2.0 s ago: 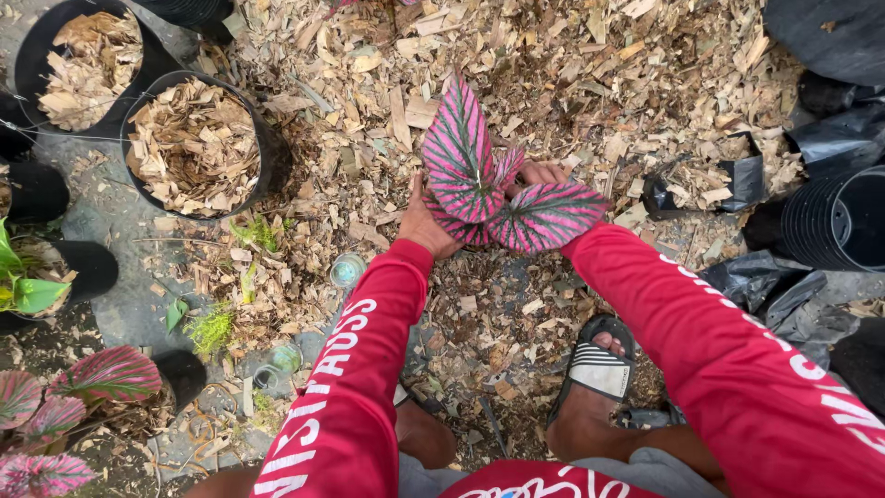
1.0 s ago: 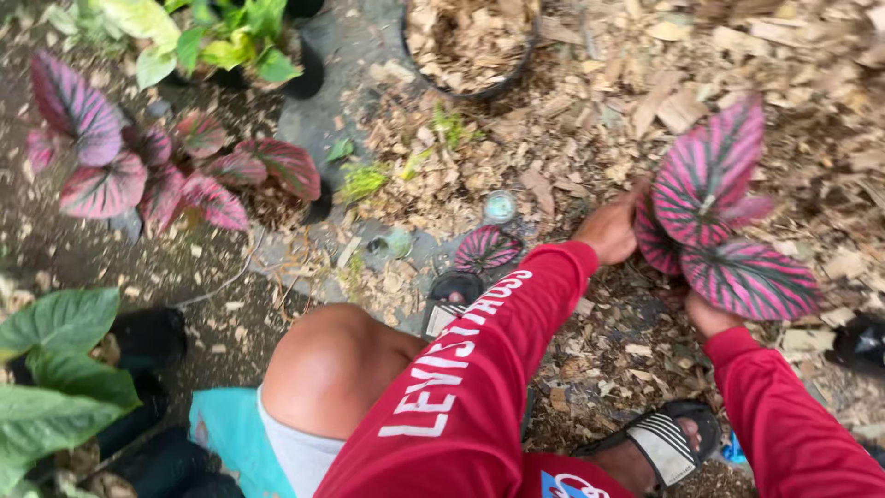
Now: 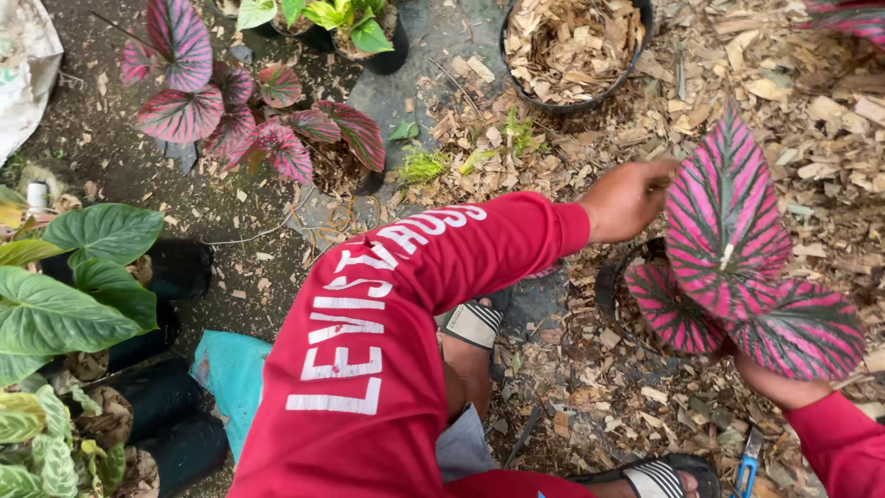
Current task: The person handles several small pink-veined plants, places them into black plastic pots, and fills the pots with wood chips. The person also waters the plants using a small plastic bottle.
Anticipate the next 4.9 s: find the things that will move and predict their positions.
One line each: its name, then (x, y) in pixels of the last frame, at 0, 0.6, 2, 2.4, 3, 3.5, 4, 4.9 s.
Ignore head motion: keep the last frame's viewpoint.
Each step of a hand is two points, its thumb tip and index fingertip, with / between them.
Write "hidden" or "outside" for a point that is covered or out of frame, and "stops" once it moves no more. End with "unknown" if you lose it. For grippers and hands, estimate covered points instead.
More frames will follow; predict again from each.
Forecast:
potted pink-veined begonia: (712, 277) (613, 253) (291, 293) stops
small clear plastic bottle: (431, 236) (431, 236) (431, 236) (431, 236) (430, 229) (450, 245) (426, 262) (277, 250)
left hand: (670, 204)/(668, 165) (549, 264)/(571, 250) (369, 321)/(349, 303) (402, 297)/(373, 283) (443, 228)/(416, 221) (454, 254)/(437, 235) (355, 293)/(336, 278) (319, 313)/(288, 295)
right hand: (738, 325)/(731, 314) (673, 289)/(662, 282) (658, 362)/(654, 339) (719, 329)/(713, 303) (735, 343)/(719, 282) (516, 238)/(503, 244) (423, 228)/(409, 244) (281, 252)/(260, 217)

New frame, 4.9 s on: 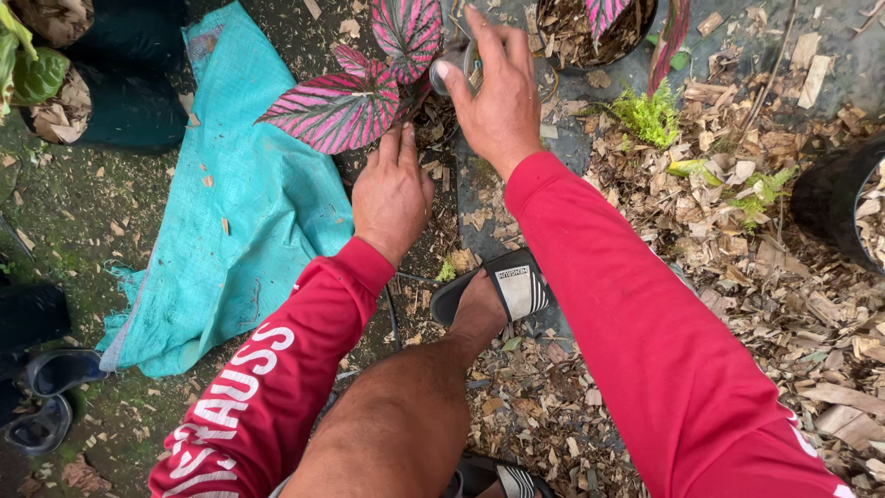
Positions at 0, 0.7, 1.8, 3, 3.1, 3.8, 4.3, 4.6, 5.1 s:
small clear plastic bottle: (454, 72) (542, 180) (572, 172) stops
small clear plastic bottle: (669, 292) (669, 292) (633, 292) (540, 175) (509, 154) (462, 80) (538, 140) (535, 118) (535, 118)
left hand: (418, 175)/(404, 122) (437, 188)/(415, 130) (570, 321)/(598, 254) (426, 200)/(417, 158) (417, 190)/(396, 137) (414, 187)/(385, 135) (450, 225)/(447, 186) (476, 206)/(469, 192) (581, 294)/(592, 272)
right hand: (449, 71)/(476, 6) (580, 160)/(556, 164) (657, 300)/(664, 302) (577, 170)/(561, 149) (541, 148)/(534, 126) (462, 107)/(490, 33) (563, 177)/(587, 153) (597, 298)/(625, 268) (561, 434)/(542, 392)

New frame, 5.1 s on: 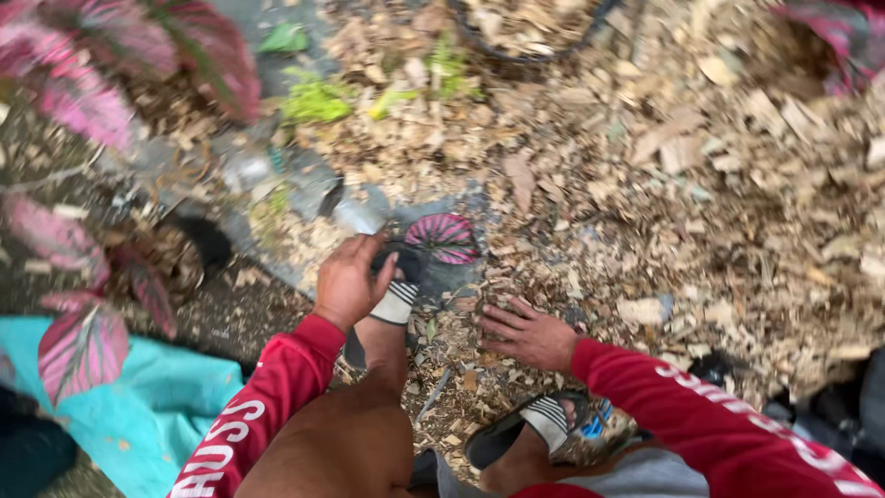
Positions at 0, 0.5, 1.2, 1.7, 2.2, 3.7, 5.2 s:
small black plastic pot: hidden outside outside outside outside (571, 264) (633, 262)
left hand: (395, 259)/(387, 236) (444, 277)/(461, 247) (452, 227)/(463, 206) (549, 209)/(566, 182) (545, 296)/(569, 271) (545, 234)/(551, 209) (605, 228)/(608, 203)
right hand: (521, 349)/(476, 335) (591, 264)/(600, 230) (640, 337)/(651, 325) (727, 458)/(736, 446) outside (873, 309)/outside (730, 266)/(747, 257)

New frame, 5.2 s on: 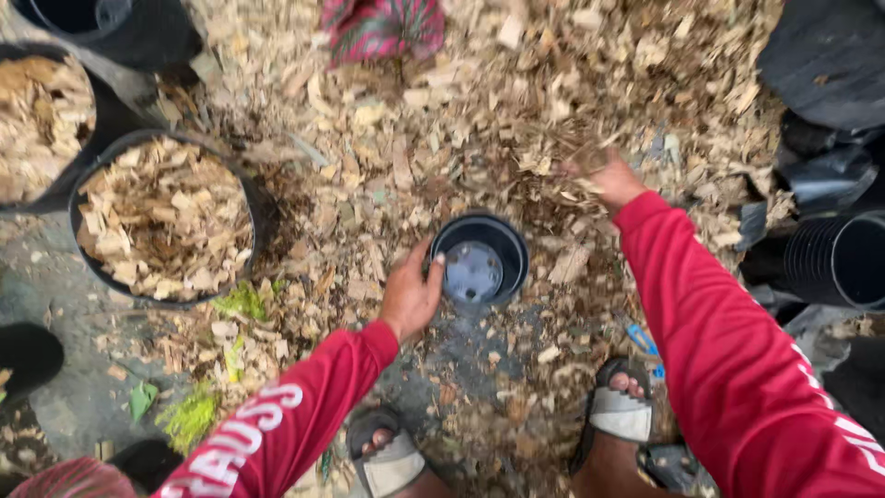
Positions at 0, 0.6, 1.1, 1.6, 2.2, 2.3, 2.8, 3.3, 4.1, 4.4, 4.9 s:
small black plastic pot: (477, 260) (466, 278) (472, 283) stops
left hand: (439, 258)/(428, 234) (430, 283)/(422, 254) (457, 317)/(463, 287) (463, 344)/(470, 290) (455, 351)/(446, 278) (454, 353)/(457, 285) (459, 316)/(461, 271) (455, 314)/(453, 281) (466, 285)/(463, 218) (452, 301)/(446, 239) (470, 330)/(447, 288)
right hand: (563, 161)/(573, 134) (562, 169)/(580, 150) (511, 257)/(508, 205) (527, 221)/(541, 184) (530, 286)/(520, 248) (506, 309)/(498, 269) (482, 344)/(477, 288) (480, 330)/(478, 295) (545, 289)/(534, 266) (553, 245)/(540, 242) (492, 345)/(484, 287)

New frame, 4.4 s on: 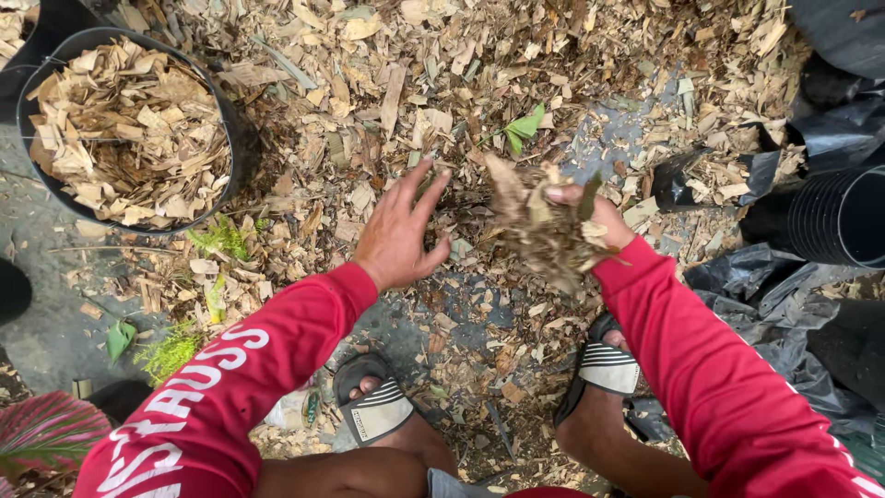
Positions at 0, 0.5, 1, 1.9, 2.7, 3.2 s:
left hand: (444, 237)/(440, 168) (462, 269)/(439, 226) (452, 230)/(467, 179) (482, 82)/(469, 49) outside outside
right hand: (553, 185)/(539, 183) (484, 284)/(479, 225) (473, 290)/(468, 231) (471, 274)/(460, 229) (472, 257)/(461, 222) (471, 258)/(452, 218)

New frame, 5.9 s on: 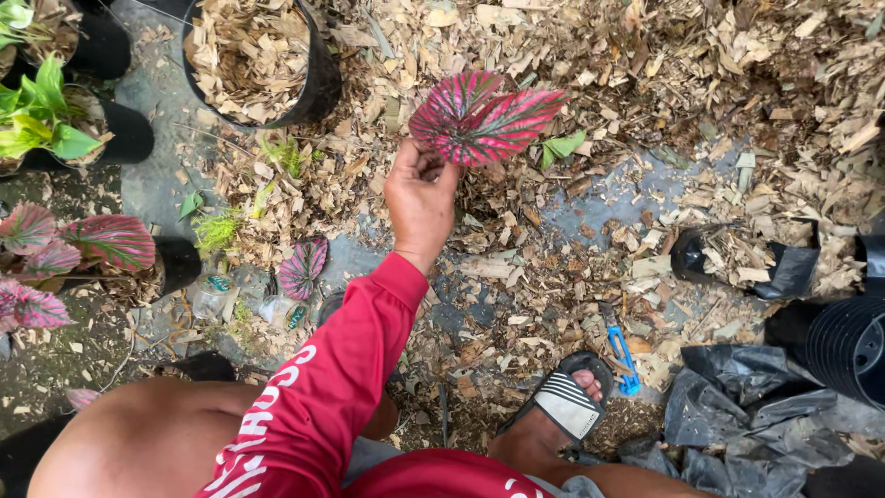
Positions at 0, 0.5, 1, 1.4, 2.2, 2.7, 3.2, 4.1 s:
small pink-veined begonia cutting: (473, 122) (441, 98) (433, 122) (425, 123) (430, 131) (424, 145) (445, 169) (465, 194)
handful of reddish-brown coco peat: hidden (691, 220) (460, 206) (454, 209) (461, 212) (470, 201) (470, 201) hidden
left hand: (456, 155)/(444, 146) (439, 142)/(424, 137) (433, 160)/(421, 158) (428, 163)/(416, 163) (432, 179)/(418, 175) (430, 186)/(420, 177) (441, 207)/(435, 185) (453, 216)/(451, 196)

